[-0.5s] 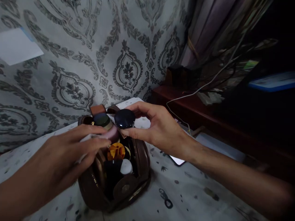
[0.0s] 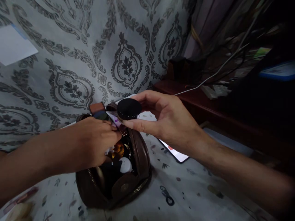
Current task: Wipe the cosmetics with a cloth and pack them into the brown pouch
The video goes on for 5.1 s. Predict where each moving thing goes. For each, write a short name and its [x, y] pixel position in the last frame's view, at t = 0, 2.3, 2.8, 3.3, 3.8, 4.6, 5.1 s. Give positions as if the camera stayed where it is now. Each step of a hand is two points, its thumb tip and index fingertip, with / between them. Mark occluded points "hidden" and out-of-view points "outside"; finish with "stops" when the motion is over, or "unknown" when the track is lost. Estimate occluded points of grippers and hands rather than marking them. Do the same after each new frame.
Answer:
round black compact: [129, 109] [106, 128] [86, 140] hidden hidden hidden hidden
small white cloth: [110, 150] [83, 147] [32, 212] outside outside outside outside
small round beige cosmetic: [20, 212] [20, 212] [20, 212] [20, 212] [20, 212] outside outside
left hand: [115, 152]/[112, 148] [88, 143]/[98, 147] unknown
right hand: [122, 122]/[125, 109] [108, 136]/[106, 129] [119, 145]/[113, 153] outside outside outside outside

